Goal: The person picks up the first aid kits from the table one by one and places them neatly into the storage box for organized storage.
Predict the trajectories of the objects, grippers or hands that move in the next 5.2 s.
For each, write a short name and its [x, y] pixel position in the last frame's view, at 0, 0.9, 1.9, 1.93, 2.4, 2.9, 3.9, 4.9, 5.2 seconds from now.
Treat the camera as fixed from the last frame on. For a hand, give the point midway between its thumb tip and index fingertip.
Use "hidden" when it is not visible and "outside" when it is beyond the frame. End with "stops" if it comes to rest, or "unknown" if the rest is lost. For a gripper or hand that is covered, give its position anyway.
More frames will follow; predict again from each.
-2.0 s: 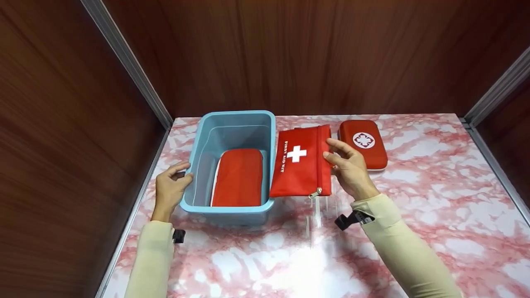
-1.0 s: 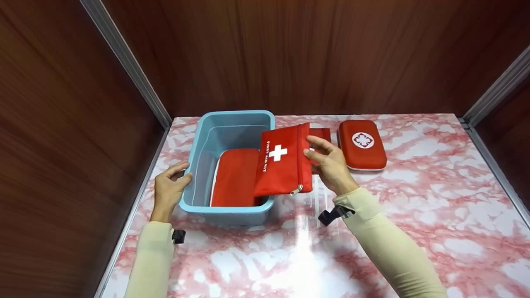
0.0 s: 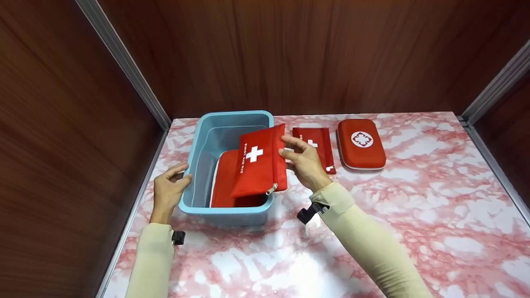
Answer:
red first aid zip pouch: [261, 161] [247, 161] [239, 166] [239, 166] [237, 167] [235, 168] [245, 183] stops
right hand: [284, 142] [269, 142] [257, 145] [256, 145] [251, 145] [249, 147] [260, 142] [279, 141] [286, 140]

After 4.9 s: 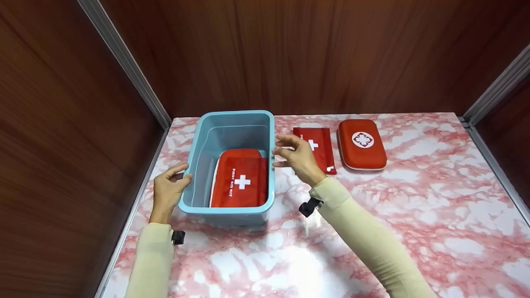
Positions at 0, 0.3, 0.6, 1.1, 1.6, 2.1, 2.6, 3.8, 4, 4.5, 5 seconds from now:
right hand: [279, 141] [286, 140] [294, 140] [305, 141] [314, 141] [320, 144] [327, 144] [332, 148] [332, 150] [332, 152] [332, 157]

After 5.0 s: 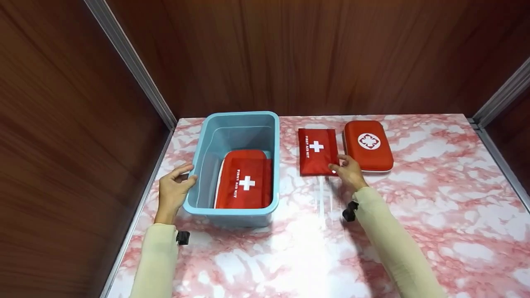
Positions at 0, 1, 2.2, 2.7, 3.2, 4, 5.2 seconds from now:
red first aid zip pouch: [319, 152] [318, 152] [319, 152] [320, 150] [320, 149] [319, 146] [314, 135]
right hand: [338, 159] [336, 163] [336, 161] [337, 156] [338, 155] [338, 152] [335, 142]

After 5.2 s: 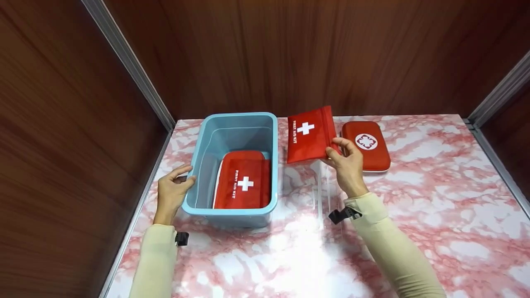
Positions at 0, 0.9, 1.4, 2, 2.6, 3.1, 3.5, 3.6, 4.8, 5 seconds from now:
red first aid zip pouch: [311, 135] [301, 132] [290, 133] [278, 138] [264, 145] [257, 149] [250, 153] [249, 154] [233, 174] [230, 182]
right hand: [332, 142] [324, 139] [313, 140] [300, 144] [285, 149] [278, 152] [269, 154] [268, 154] [257, 152] [261, 152]

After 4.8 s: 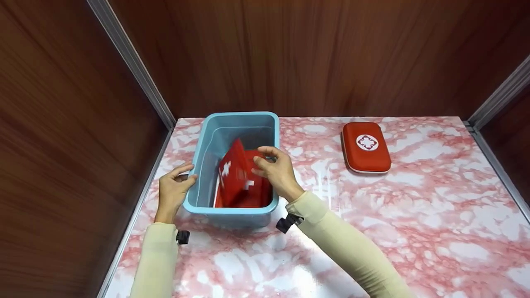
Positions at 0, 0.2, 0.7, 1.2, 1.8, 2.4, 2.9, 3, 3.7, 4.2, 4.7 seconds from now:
right hand: [259, 152] [263, 151] [273, 149] [289, 146] [307, 146] [326, 144] [338, 144] [340, 144] [357, 142] [367, 145] [374, 147]

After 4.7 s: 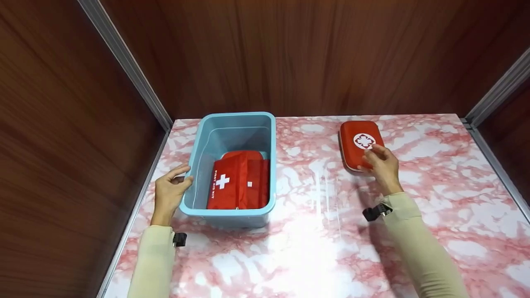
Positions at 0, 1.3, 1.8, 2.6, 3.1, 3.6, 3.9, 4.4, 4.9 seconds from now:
right hand: [371, 146] [391, 152] [394, 155] [388, 154] [385, 153] [385, 148] [386, 146] [383, 147] [380, 146]

